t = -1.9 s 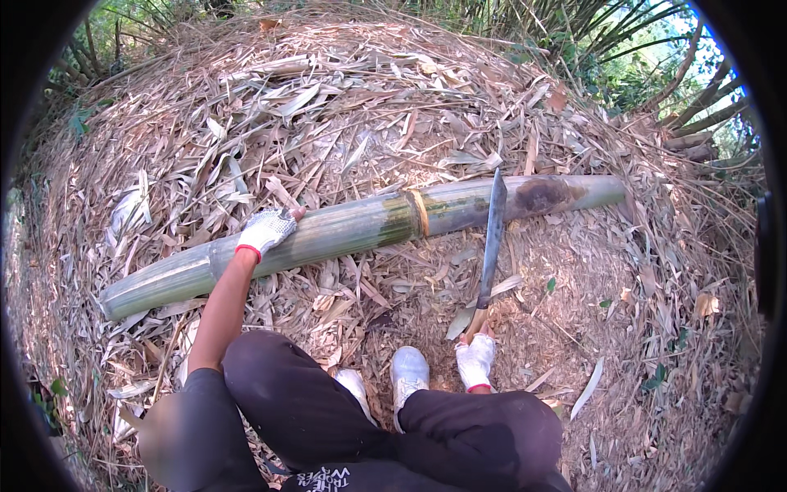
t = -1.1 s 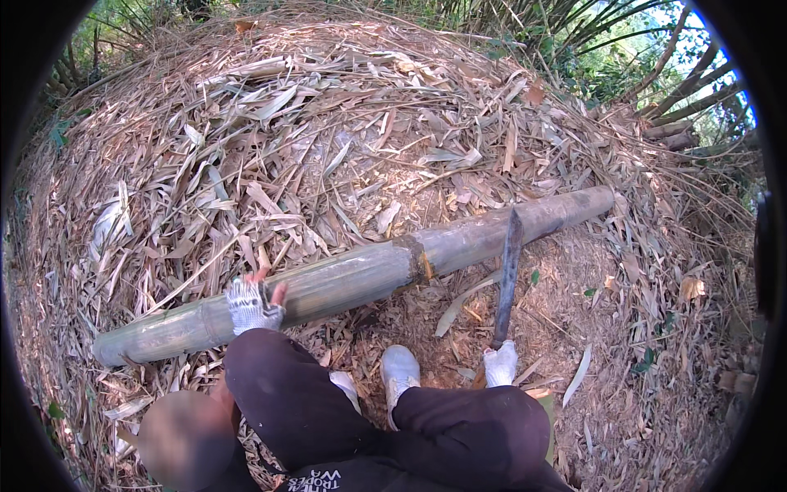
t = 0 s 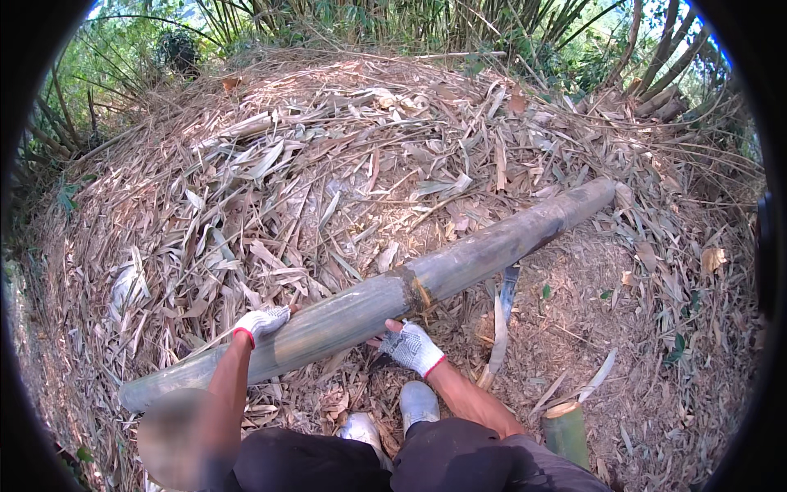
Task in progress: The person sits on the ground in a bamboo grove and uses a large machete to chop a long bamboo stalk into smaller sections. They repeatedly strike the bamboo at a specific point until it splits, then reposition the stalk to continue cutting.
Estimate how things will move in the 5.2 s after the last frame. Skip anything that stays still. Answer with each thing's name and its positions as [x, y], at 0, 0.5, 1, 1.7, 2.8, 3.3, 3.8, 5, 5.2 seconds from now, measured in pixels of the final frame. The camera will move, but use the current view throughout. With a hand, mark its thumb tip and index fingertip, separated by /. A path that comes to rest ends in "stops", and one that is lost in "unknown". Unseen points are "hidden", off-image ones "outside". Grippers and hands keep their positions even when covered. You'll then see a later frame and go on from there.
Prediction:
long bamboo stalk: [381, 300] [364, 269] [363, 267] [355, 266] [361, 249] stops
machete: [504, 310] [504, 310] [505, 313] [526, 344] [422, 256] [413, 255] [427, 253] [497, 166] [504, 196]
left hand: [294, 308]/[276, 313] [284, 275]/[269, 280] [283, 271]/[269, 281] [294, 273]/[275, 270] [295, 275]/[274, 249] [294, 299]/[275, 247] [300, 296]/[280, 246] [293, 300]/[274, 248] [292, 299]/[277, 248]
right hand: [387, 322]/[378, 313] [402, 303]/[412, 304] [484, 371]/[496, 361] [515, 401]/[520, 398] [434, 318]/[445, 316] [427, 312]/[436, 311] [428, 304]/[439, 300] [446, 282]/[453, 273] [447, 279]/[451, 279]

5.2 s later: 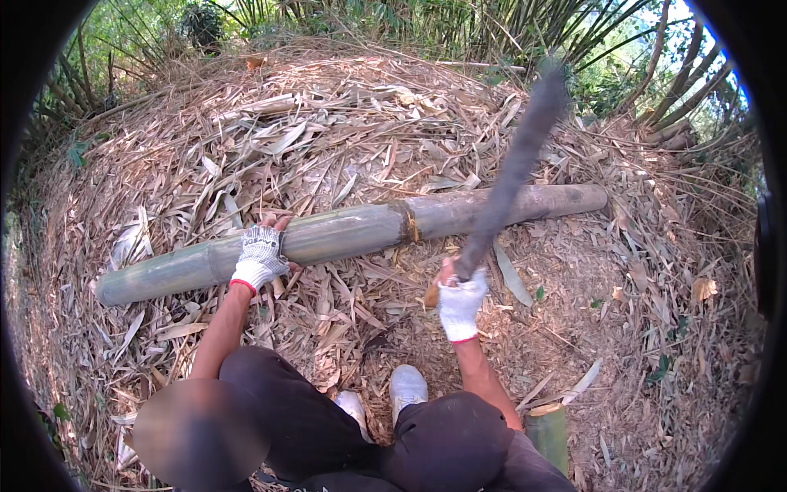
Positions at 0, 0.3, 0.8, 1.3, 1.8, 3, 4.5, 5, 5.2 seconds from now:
machete: [505, 191] [432, 207] [415, 232] [417, 241] [420, 242] [422, 223] [417, 240] [526, 150] [418, 242]
right hand: [446, 261]/[450, 262] [426, 275]/[436, 280] [416, 291]/[424, 292] [421, 294]/[433, 292] [424, 295]/[437, 294] [419, 286]/[424, 291] [418, 281]/[426, 281] [435, 246]/[445, 242] [426, 296]/[435, 293]

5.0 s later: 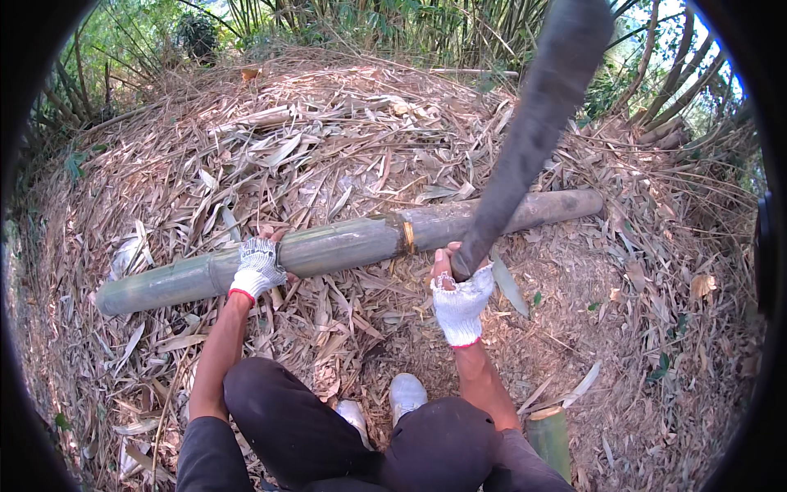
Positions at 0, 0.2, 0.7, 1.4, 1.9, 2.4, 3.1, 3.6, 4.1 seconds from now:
machete: [523, 160] [418, 252] [476, 209] [412, 251] [417, 242] [524, 193] [415, 235] [502, 175] [434, 223]
left hand: [293, 282]/[279, 233] [297, 283]/[283, 233] [295, 283]/[282, 232] [297, 284]/[285, 235] [298, 279]/[286, 231] [291, 272]/[283, 228] [291, 263]/[286, 223] [292, 270]/[283, 226] [296, 295]/[285, 250]
right hand: [434, 257]/[444, 252] [426, 306]/[436, 303] [435, 280]/[442, 281] [419, 306]/[431, 305] [423, 300]/[433, 298] [431, 268]/[438, 270] [422, 295]/[425, 296] [423, 270]/[431, 276] [430, 300]/[442, 294]

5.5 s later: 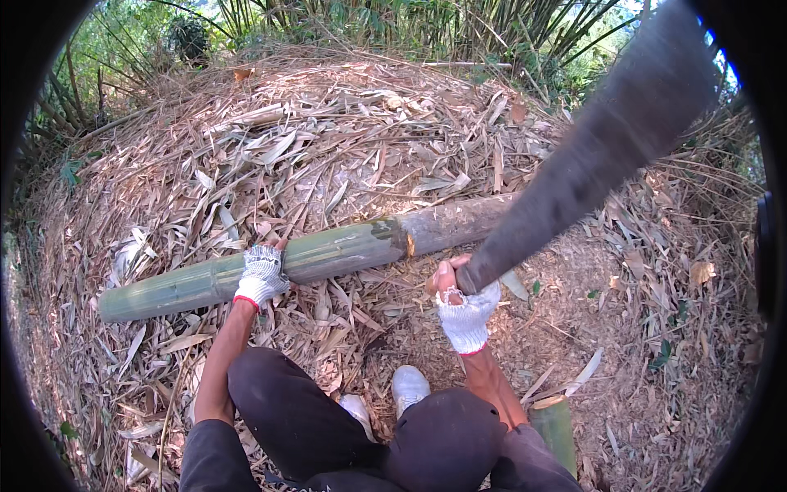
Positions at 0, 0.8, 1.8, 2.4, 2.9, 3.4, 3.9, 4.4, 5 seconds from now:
machete: [572, 184] [421, 249] [557, 205] [503, 206] [597, 203] [511, 176] [425, 254] stops
left hand: [292, 289]/[282, 241] [296, 289]/[287, 241] [298, 289]/[289, 244] [297, 298]/[289, 255] [291, 293]/[289, 257] [291, 289]/[289, 255] [292, 291]/[287, 247] stops
right hand: [438, 268]/[447, 268] [421, 313]/[424, 317] [442, 278]/[451, 278] [434, 291]/[444, 290] [441, 277]/[448, 281] [454, 281]/[465, 273] [431, 307]/[435, 313] [422, 312]/[428, 313] [416, 317]/[420, 321]

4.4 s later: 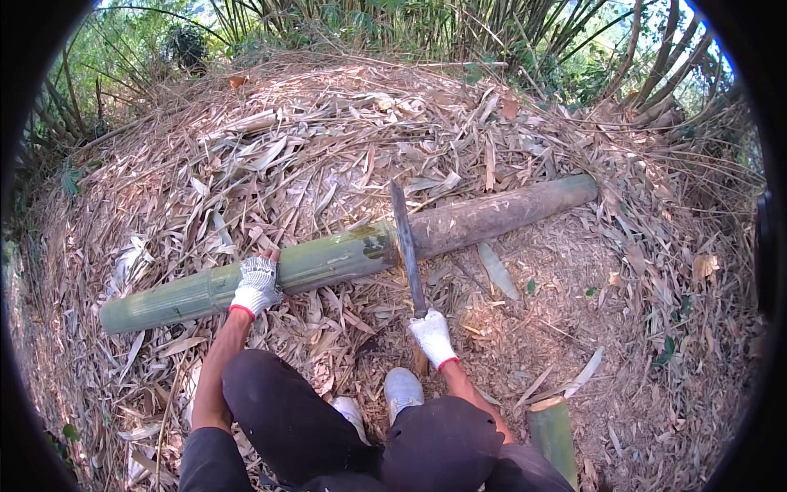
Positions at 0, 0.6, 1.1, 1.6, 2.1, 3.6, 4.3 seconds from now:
machete: [409, 256] [409, 257] [519, 213] [479, 160] [411, 220] [416, 269] [401, 265]
right hand: [411, 313]/[417, 314] [404, 318]/[409, 323] [437, 284]/[442, 283] [422, 274]/[433, 265] [413, 300]/[426, 298] [415, 312]/[425, 310] [407, 322]/[416, 321]

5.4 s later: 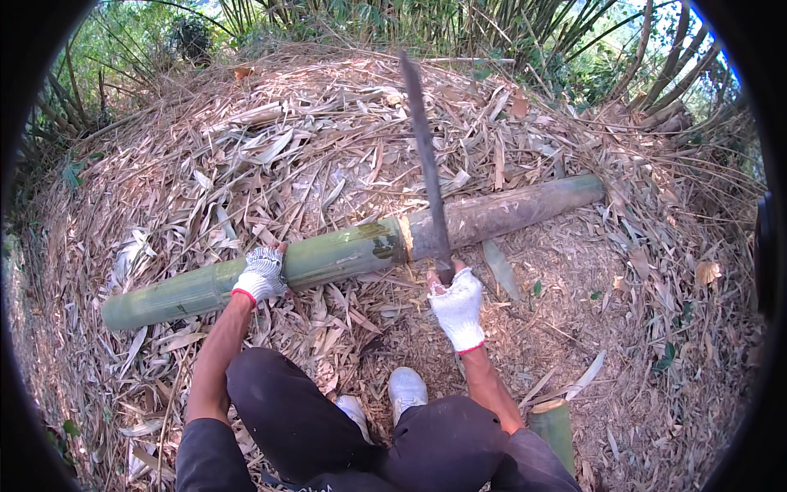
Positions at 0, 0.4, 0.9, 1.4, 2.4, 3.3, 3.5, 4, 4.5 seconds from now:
machete: [430, 178] [416, 248] [446, 220] [552, 157] [414, 230] [414, 239] [416, 244] [416, 256] [423, 261]
left hand: [286, 292]/[281, 244] [288, 284]/[287, 241] [286, 285]/[284, 240] [288, 291]/[284, 241] [283, 282]/[284, 237] [284, 275]/[279, 233] [288, 283]/[280, 236] [294, 295]/[280, 250] [307, 287]/[297, 244]
right hand: [430, 276]/[442, 273] [424, 310]/[432, 310] [433, 295]/[442, 294] [456, 258]/[467, 251] [422, 294]/[429, 290] [419, 304]/[425, 303] [419, 308]/[423, 310] [422, 324]/[433, 326] [422, 330]/[429, 329]

